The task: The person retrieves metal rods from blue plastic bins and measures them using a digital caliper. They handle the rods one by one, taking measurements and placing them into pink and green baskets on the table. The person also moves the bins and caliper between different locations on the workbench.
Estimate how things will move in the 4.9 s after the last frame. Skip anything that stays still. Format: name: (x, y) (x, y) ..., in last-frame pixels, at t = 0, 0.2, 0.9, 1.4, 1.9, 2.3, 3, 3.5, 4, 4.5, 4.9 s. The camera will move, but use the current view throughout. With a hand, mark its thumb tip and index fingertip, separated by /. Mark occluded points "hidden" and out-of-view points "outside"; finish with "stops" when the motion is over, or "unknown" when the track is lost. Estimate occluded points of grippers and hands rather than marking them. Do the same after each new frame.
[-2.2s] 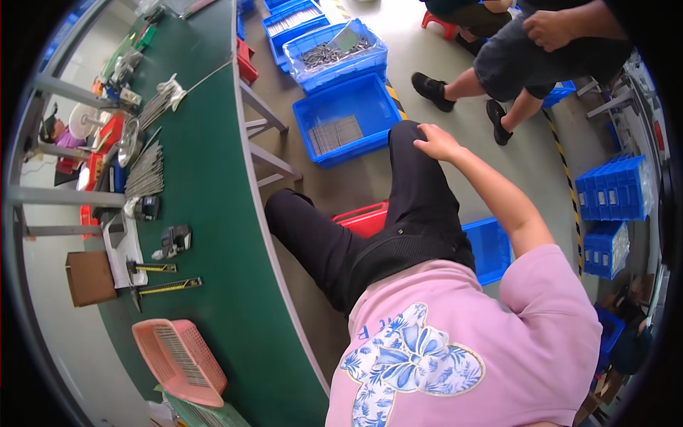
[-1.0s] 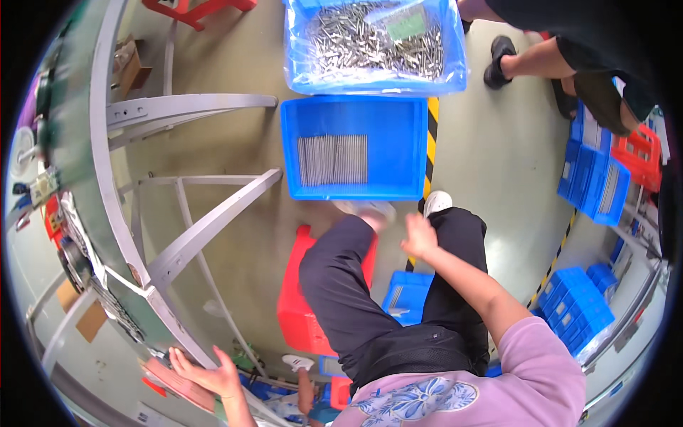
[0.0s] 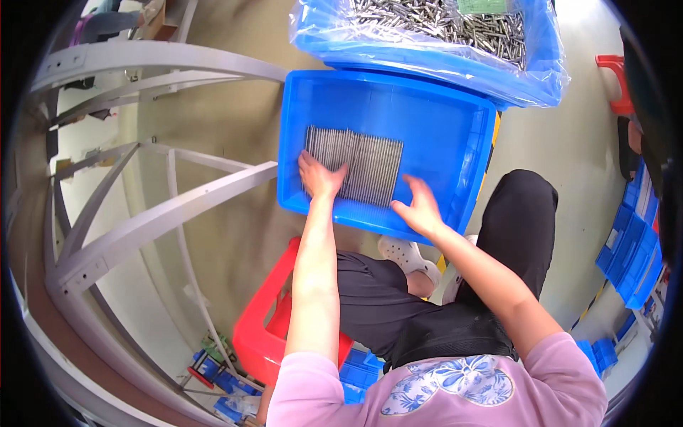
bundle of metal rods: (328, 158) (330, 159) (341, 156) (348, 161) (360, 160) (365, 160) (355, 154) (347, 150) (330, 157) (304, 332) hidden
bundle of metal rods: (379, 171) (383, 173) (374, 167) (385, 167) (390, 165) (389, 162) (386, 158) (418, 158) (422, 150) (453, 245) hidden
left hand: (341, 165)/(303, 152) (344, 166)/(308, 153) (355, 157)/(329, 156) (366, 162)/(339, 158) (376, 164)/(351, 159) (376, 168)/(350, 162) (363, 165)/(343, 156) (354, 164)/(332, 154) (341, 154)/(334, 146) (356, 320)/(356, 286) outside
right hand: (397, 201)/(407, 174) (383, 193)/(393, 180) (371, 188)/(387, 177) (388, 177)/(400, 174) (382, 180)/(395, 174) (378, 182)/(395, 176) (375, 179)/(402, 170) (421, 173)/(426, 154) (415, 158)/(418, 152) (454, 264)/(438, 234) unknown

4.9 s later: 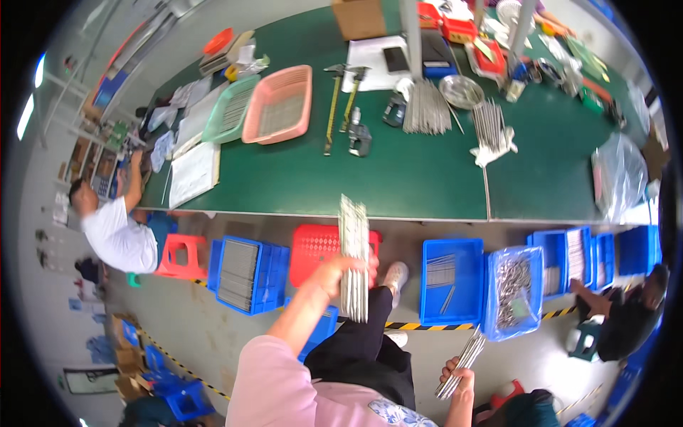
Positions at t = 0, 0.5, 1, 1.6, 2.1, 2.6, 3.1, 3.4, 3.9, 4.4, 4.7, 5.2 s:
bundle of metal rods: (354, 259) (267, 104) (270, 125) (265, 115) hidden hidden hidden hidden hidden hidden hidden hidden
bundle of metal rods: (461, 364) (498, 253) (342, 100) (291, 114) hidden hidden hidden hidden hidden hidden hidden hidden
small bundle of metal rods: (440, 271) (440, 271) (440, 271) (440, 271) (440, 271) (440, 271) (438, 270) (438, 270) (437, 275) (440, 277) (431, 268) (419, 245)
left hand: (362, 264)/(370, 249) (276, 103)/(271, 100) (276, 127)/(263, 129) (268, 110)/(273, 111) (281, 112)/(272, 104) (433, 289)/(429, 284) (435, 272)/(436, 250) (436, 277)/(435, 254) (440, 282)/(434, 269) (439, 280)/(436, 272) (439, 264)/(437, 265) (423, 229)/(417, 232)
right hand: (457, 371)/(459, 365) (494, 269)/(495, 263) (334, 110)/(333, 107) (280, 122)/(298, 116) (303, 148)/(305, 132) (441, 354)/(443, 352) (438, 306)/(446, 305) (428, 289)/(437, 288) (430, 280)/(432, 277) (428, 281)/(434, 276) (438, 297)/(450, 293) (448, 314)/(454, 313)

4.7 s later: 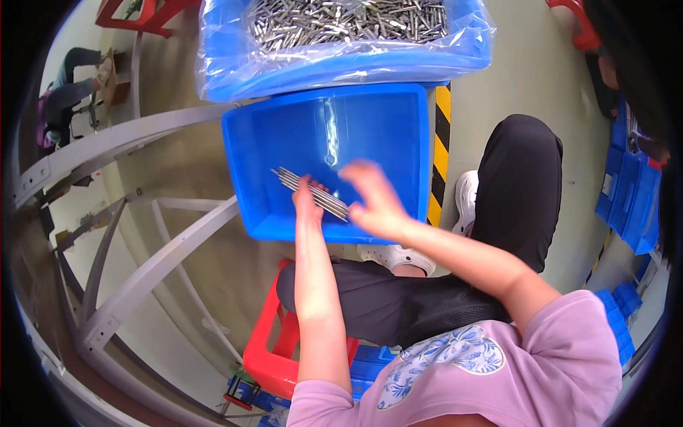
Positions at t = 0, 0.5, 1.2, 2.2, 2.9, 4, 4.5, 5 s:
small bundle of metal rods: (313, 194) (232, 287) (243, 334) outside (170, 416) hidden hidden hidden
blue plastic bin: (329, 162) (302, 192) outside outside stops
digital micrometer: (131, 392) (131, 392) (131, 392) (131, 392) (131, 392) outside (437, 250) (405, 190)
left hand: (307, 174)/(310, 178) (210, 276)/(217, 282) (225, 316)/(231, 321) outside (170, 404)/(179, 410) unknown
right hand: (360, 200)/(353, 169) (395, 198)/(398, 173) outside (429, 337)/(447, 301) (140, 390)/(119, 373) outside (451, 251)/(429, 254) (405, 170)/(388, 182)

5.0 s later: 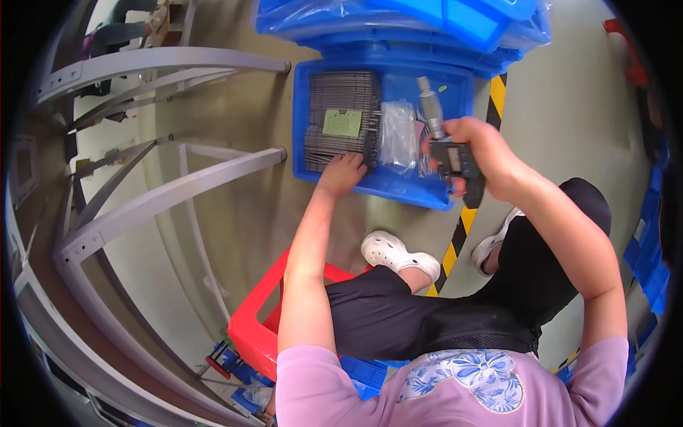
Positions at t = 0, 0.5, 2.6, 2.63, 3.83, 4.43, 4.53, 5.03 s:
digital micrometer: (450, 152) (434, 148) (448, 165) (449, 165) (465, 154) (454, 153) (455, 154) (459, 149)
left hand: (356, 173)/(360, 168) (314, 156)/(316, 152) (399, 200)/(389, 186) (399, 200)/(389, 186) (403, 200)/(386, 184) (402, 206)/(382, 182) stops
right hand: (453, 130)/(431, 145) (436, 135)/(420, 141) (470, 90)/(431, 145) (469, 89)/(431, 145) (457, 91)/(422, 150) (453, 101)/(419, 148) (454, 99)/(419, 147) (447, 91)/(419, 148)

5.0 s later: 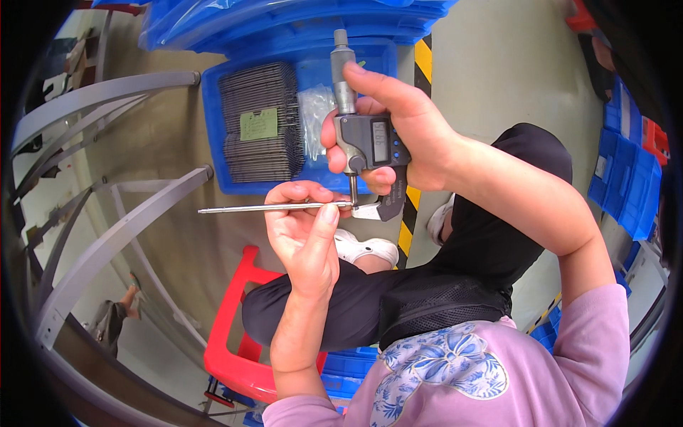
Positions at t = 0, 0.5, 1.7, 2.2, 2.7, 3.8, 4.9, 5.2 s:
single metal rod: (277, 207) (262, 200) (278, 202) (280, 203) (282, 204) (281, 207) stops
left hand: (332, 211)/(302, 185) (299, 202)/(299, 185) (321, 198)/(324, 187) unknown
right hand: (354, 65)/(332, 140) (349, 77)/(333, 139) (370, 56)/(334, 128) (373, 59)/(336, 135) (360, 58)/(337, 141) (361, 59)/(334, 145) (359, 63)/(330, 141) (354, 61)/(330, 142)

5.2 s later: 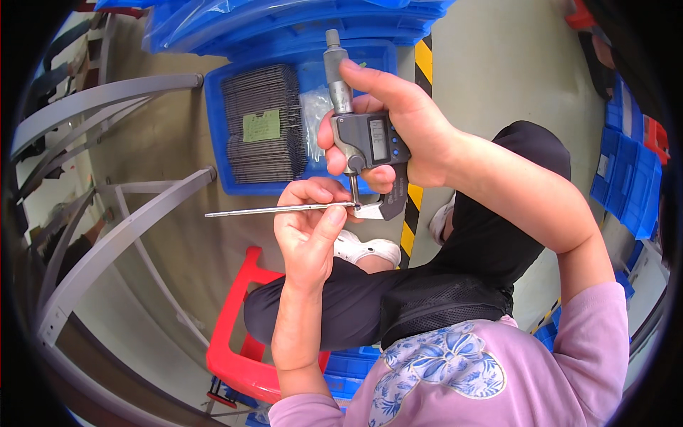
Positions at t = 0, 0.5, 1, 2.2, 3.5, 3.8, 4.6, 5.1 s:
digital micrometer: (364, 137) (372, 124) (388, 119) (380, 118) (383, 137) (378, 135) (373, 132) (371, 134)
single metal rod: (282, 209) (294, 166) hidden hidden hidden hidden hidden hidden
single metal rod: hidden hidden hidden (256, 163) (276, 194) (278, 191) (272, 204) (274, 200)
left hand: (340, 209)/(327, 194) (305, 155)/(312, 158) (271, 164)/(270, 179) (245, 156)/(256, 159) (323, 194)/(334, 182) (324, 196)/(334, 185) (329, 203)/(327, 178) (332, 205)/(330, 180)
right hand: (352, 62)/(330, 141) (365, 58)/(338, 123) (381, 57)/(355, 117) (373, 58)/(348, 117) (395, 52)/(343, 130) (384, 50)/(334, 130) (380, 57)/(333, 127) (365, 52)/(332, 132)

